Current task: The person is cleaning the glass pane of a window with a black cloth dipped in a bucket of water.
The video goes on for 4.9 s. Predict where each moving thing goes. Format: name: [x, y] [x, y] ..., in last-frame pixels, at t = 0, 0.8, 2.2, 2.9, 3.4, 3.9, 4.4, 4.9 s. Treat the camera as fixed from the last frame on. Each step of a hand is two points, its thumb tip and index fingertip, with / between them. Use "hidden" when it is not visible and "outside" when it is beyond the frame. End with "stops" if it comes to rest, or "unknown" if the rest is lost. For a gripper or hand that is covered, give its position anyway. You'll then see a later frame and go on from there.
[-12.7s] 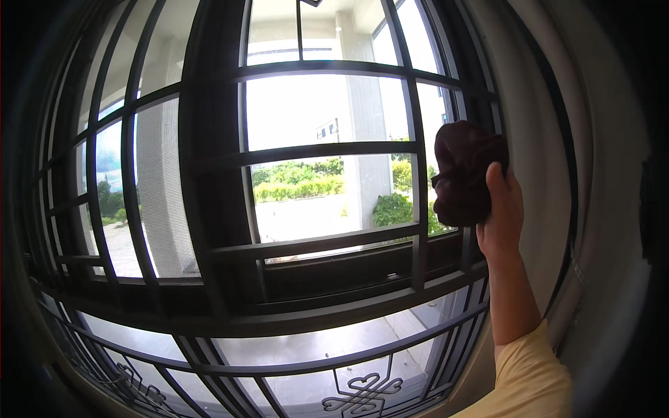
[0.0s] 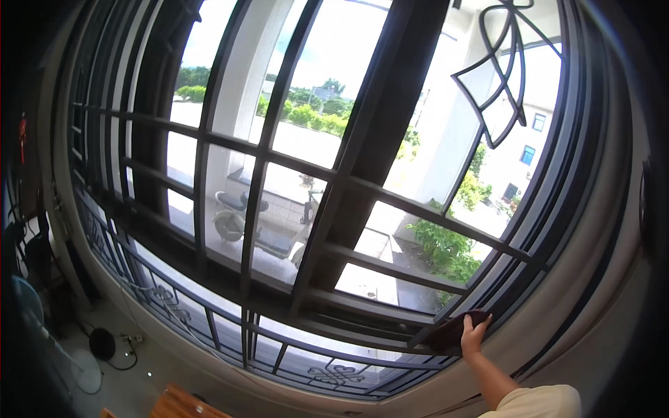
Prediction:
dark cleaning cloth: [454, 333] [595, 210] [553, 204] [542, 0] [542, 17] outside outside [529, 5]
left hand: outside [431, 234]/[413, 215] [438, 229]/[417, 211] [438, 238]/[420, 224] [436, 243]/[419, 226] [448, 243]/[420, 223] [445, 249]/[418, 231] [439, 250]/[415, 237]
right hand: [467, 314]/[488, 311] [597, 182]/[598, 167] [546, 207]/[560, 193] outside [529, 4]/[533, 5] [558, 3]/[563, 9] outside [516, 8]/[518, 6]

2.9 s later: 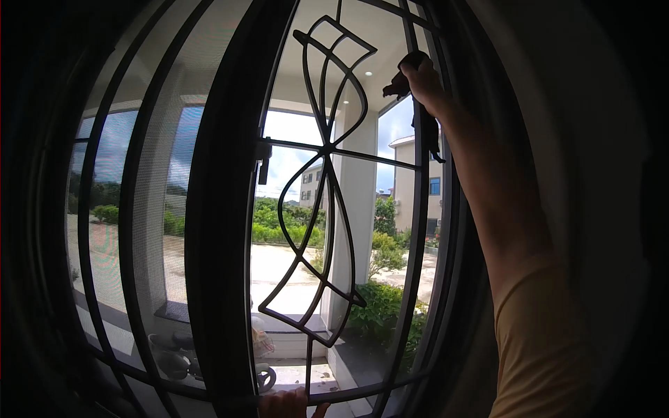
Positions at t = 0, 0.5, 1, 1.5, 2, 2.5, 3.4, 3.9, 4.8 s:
dark cleaning cloth: [416, 92] [416, 115] [388, 105] [358, 95] [397, 116] [369, 256] [364, 320] [422, 263] [421, 245]
left hand: [325, 402]/[303, 398] [324, 406]/[303, 399] [331, 408]/[303, 398] [331, 413]/[302, 405] [327, 413]/[301, 410] [325, 402]/[299, 393] [325, 400]/[300, 386] [315, 398]/[294, 386] [317, 403]/[297, 390]
right hand: [405, 63]/[418, 65] [400, 105]/[405, 103] [439, 77]/[444, 83] [342, 110]/[337, 91] [380, 129]/[382, 124] [361, 281]/[341, 267] [377, 327]/[353, 336] [401, 256]/[430, 258] [405, 240]/[432, 226]

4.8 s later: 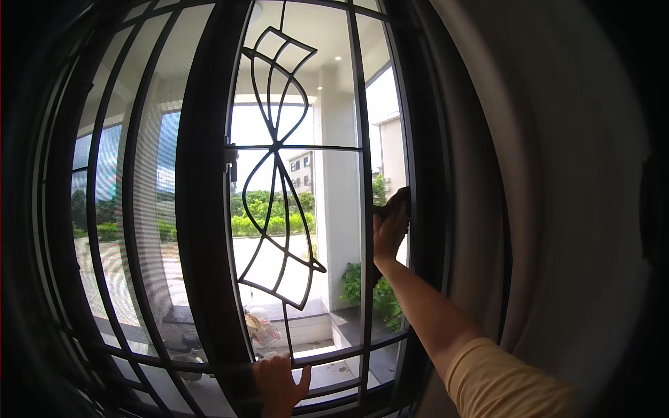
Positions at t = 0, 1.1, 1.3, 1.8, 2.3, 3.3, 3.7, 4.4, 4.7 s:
dark cleaning cloth: [390, 219] [300, 127] [273, 180] [307, 196] [302, 239] [280, 280] [288, 282] [293, 212] [271, 157]
left hand: [307, 370]/[289, 359] [317, 366]/[298, 360] [314, 366]/[297, 362] [311, 362]/[295, 354] [280, 343]/[261, 329] [278, 343]/[259, 327] [271, 341]/[260, 329] [270, 349]/[258, 332] [269, 352]/[259, 334]
right hand: [374, 216]/[398, 201] [281, 118]/[283, 103] [243, 152]/[231, 134] [288, 185]/[278, 160] [281, 243]/[265, 224] [264, 285]/[249, 259] [277, 298]/[266, 261] [285, 188]/[278, 160] [265, 128]/[261, 103]

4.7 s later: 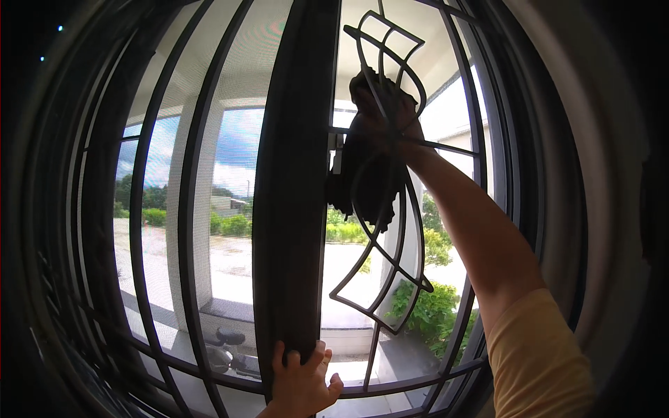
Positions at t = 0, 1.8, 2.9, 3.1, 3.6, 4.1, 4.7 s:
dark cleaning cloth: [369, 152] hidden [398, 73] [435, 83] [441, 84] [439, 157] [526, 57]
left hand: [334, 375]/[326, 353] [320, 342]/[306, 326] [340, 390]/[333, 366] [344, 395]/[334, 371] [340, 393]/[331, 370] [322, 383]/[322, 361] [327, 384]/[325, 362]
right hand: [364, 118]/[361, 89] [334, 340]/[334, 336] [368, 57]/[363, 44] [406, 47]/[420, 46] [423, 49]/[447, 57] [428, 113]/[435, 113] [506, 35]/[502, 26]

